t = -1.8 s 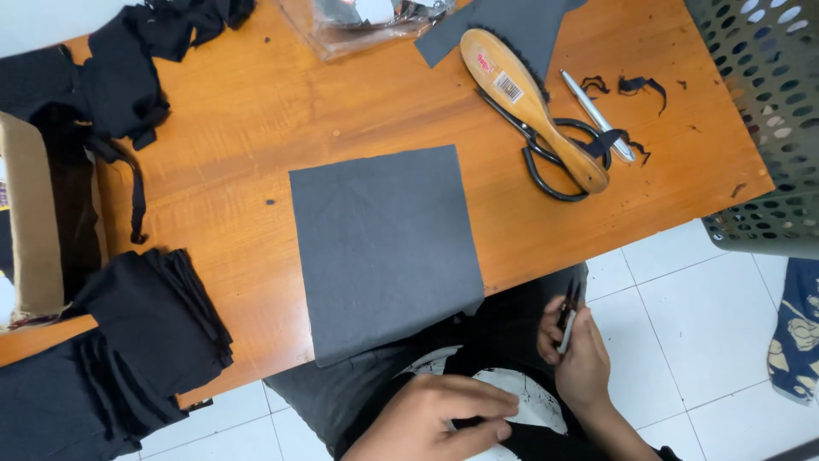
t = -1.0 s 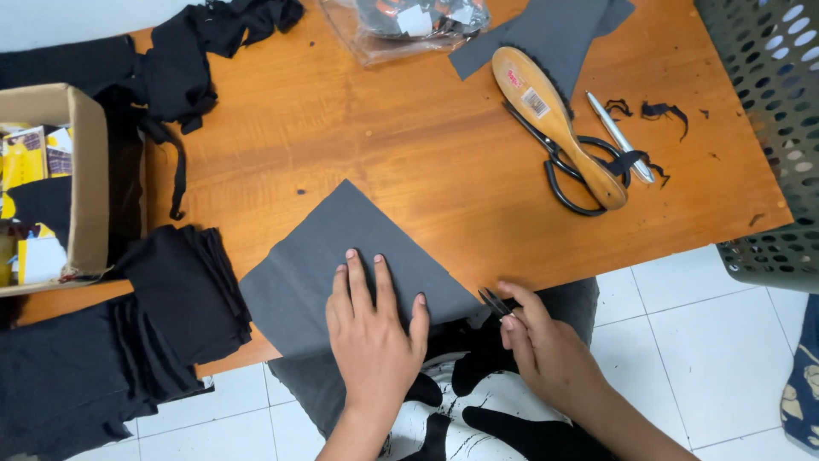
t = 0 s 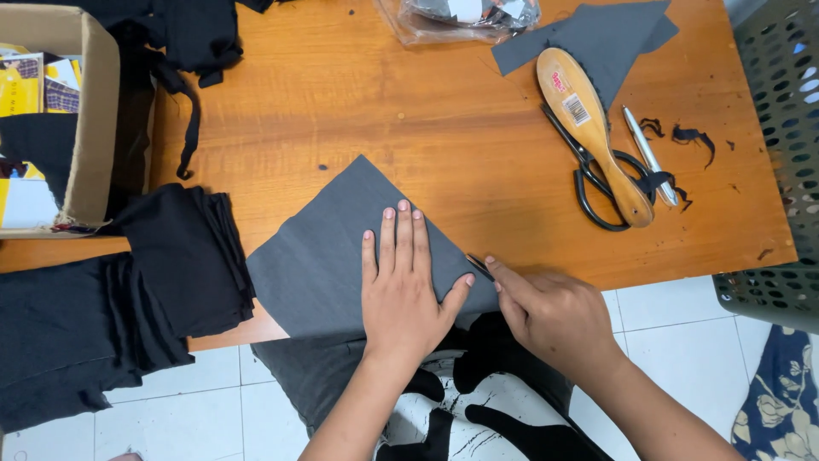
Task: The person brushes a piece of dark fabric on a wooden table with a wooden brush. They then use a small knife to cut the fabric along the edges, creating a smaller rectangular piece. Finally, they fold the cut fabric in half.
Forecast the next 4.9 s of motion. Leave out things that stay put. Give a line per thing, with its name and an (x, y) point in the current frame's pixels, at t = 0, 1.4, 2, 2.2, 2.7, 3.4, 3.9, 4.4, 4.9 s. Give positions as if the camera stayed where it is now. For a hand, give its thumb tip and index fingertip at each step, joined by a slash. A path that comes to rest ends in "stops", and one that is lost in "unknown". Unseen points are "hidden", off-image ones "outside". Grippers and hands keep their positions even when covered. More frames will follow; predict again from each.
left hand: (472, 278)/(417, 215) (477, 299)/(458, 258) (477, 300)/(464, 271) stops
right hand: (507, 282)/(491, 266) (492, 283)/(489, 282) (492, 283)/(482, 285) (490, 285)/(480, 285) (492, 292)/(480, 285) (498, 289)/(481, 283) stops

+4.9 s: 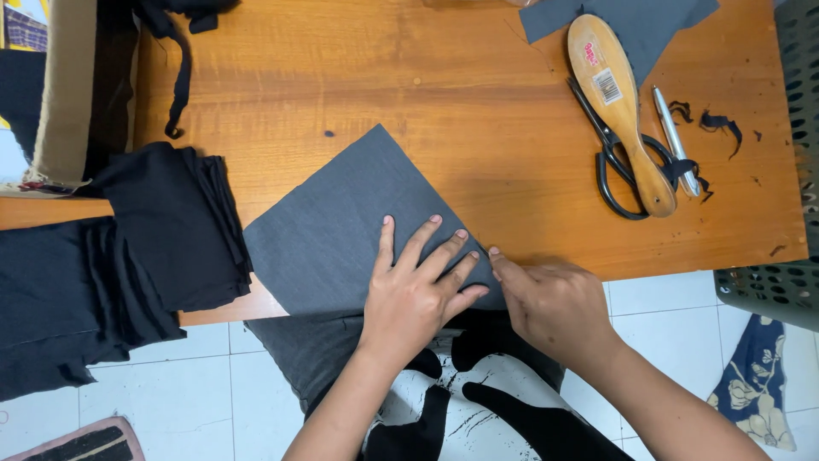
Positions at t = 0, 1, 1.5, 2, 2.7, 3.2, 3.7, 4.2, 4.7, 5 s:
small thread snips: (486, 256) (488, 257) (488, 259) (488, 259) (484, 255) (482, 249) (480, 248) (478, 249) (479, 249) (562, 190)
left hand: (488, 284)/(478, 255) (487, 284)/(477, 256) (489, 285)/(479, 254) (488, 286)/(478, 255) (487, 285)/(477, 254) (486, 286)/(476, 255) (485, 285)/(474, 256) (485, 286)/(474, 258) (484, 286)/(476, 256) (459, 257)/(471, 211)
right hand: (511, 271)/(495, 265) (511, 279)/(496, 270) (512, 278)/(497, 271) (511, 276)/(494, 271) (507, 272)/(493, 266) (506, 268)/(492, 262) (505, 265)/(489, 259) (506, 265)/(491, 259) (504, 262)/(490, 257) (568, 199)/(561, 178)

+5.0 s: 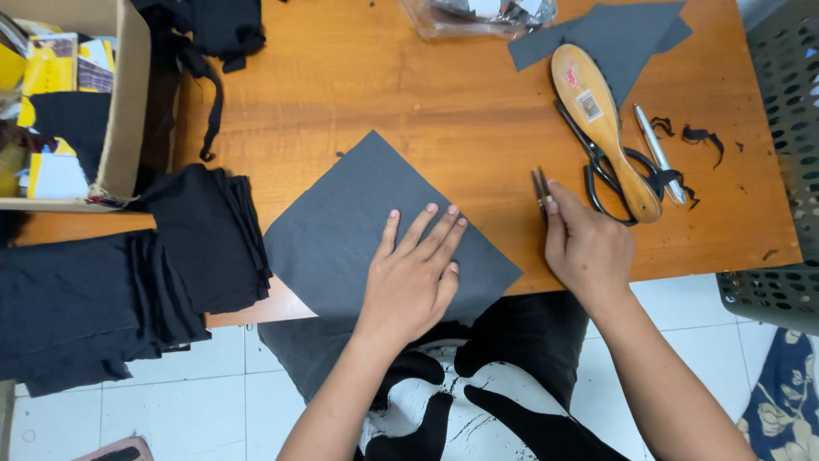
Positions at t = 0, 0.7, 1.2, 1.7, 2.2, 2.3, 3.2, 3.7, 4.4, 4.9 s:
dark gray fabric square: (384, 239) (438, 194) (431, 244) (441, 204) (436, 217) (439, 224) (438, 225) (433, 221) (435, 221) (430, 255)
small thread snips: (543, 196) (601, 172) stops
left hand: (456, 261)/(466, 220) (464, 291)/(449, 229) (387, 340)/(389, 333) (386, 194)/(361, 138) (416, 255)/(396, 197) (415, 266)/(395, 201) (375, 194)/(371, 191) (365, 179)/(360, 178) (433, 317)/(423, 233) (381, 313)/(405, 285)
right hand: (555, 208)/(549, 190) (476, 309)/(498, 261) (513, 319)/(506, 306) (499, 176)/(520, 130) (499, 210)/(510, 174) (503, 203)/(514, 171) (514, 197)/(518, 193) (516, 176)/(516, 180) (492, 310)/(540, 227) (489, 309)/(487, 291)

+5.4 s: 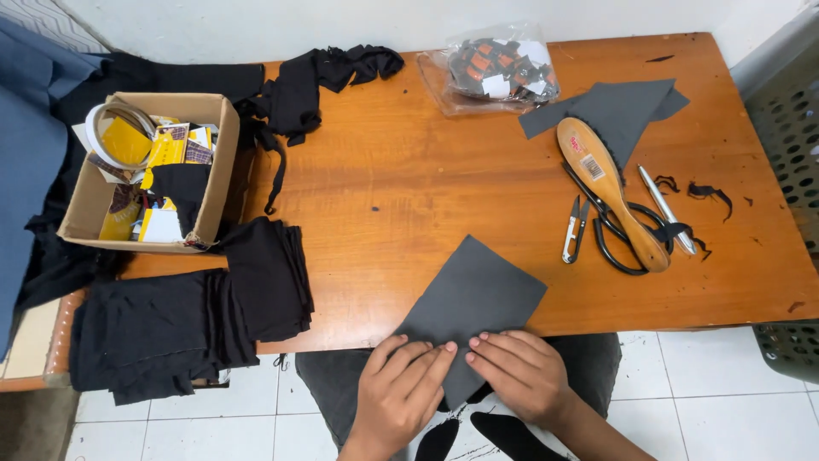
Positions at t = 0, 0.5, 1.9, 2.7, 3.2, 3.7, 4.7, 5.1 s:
dark gray fabric square: (468, 310) (496, 332) (498, 299) (544, 331) (573, 352) (505, 345) (557, 308) (546, 315)
left hand: (428, 367)/(453, 347) (442, 350)/(451, 351) (510, 332)/(500, 281) (464, 356)/(450, 302) (459, 354)/(478, 326) (488, 347)/(499, 345) (450, 352)/(454, 338) (484, 367)/(489, 364)
right hand: (484, 365)/(470, 358) (551, 345)/(539, 337) (506, 328)/(523, 271) outside (603, 346)/(601, 376) (536, 328)/(522, 309) (600, 297)/(589, 276) (588, 303)/(577, 283)

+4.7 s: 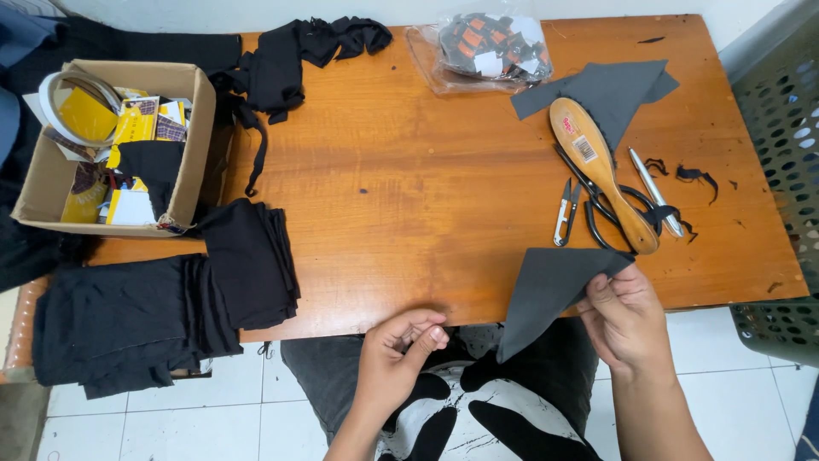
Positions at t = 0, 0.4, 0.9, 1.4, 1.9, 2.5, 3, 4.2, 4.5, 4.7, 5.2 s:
dark gray fabric square: (550, 288) (539, 296) (565, 297) (557, 314) (538, 358) (523, 362) (541, 332) (431, 277) (430, 280) (417, 279) (378, 258)
left hand: (443, 334)/(448, 321) (480, 348)/(485, 345) (339, 318)/(353, 325) (498, 382)/(493, 379) (477, 362)/(445, 267) (510, 337)/(509, 327) (366, 301)/(329, 252) (401, 284)/(414, 263) (401, 292)/(415, 276) (385, 291)/(397, 268) (357, 267)/(370, 252)
right hand: (594, 276)/(583, 255) (583, 282)/(571, 263) (609, 287)/(596, 261) (597, 303)/(581, 285) (578, 346)/(566, 340) (531, 330)/(518, 328) (567, 307)/(551, 294) (507, 309)/(503, 278) (494, 302)/(488, 316) (494, 312)/(484, 295) (509, 369)/(523, 384)

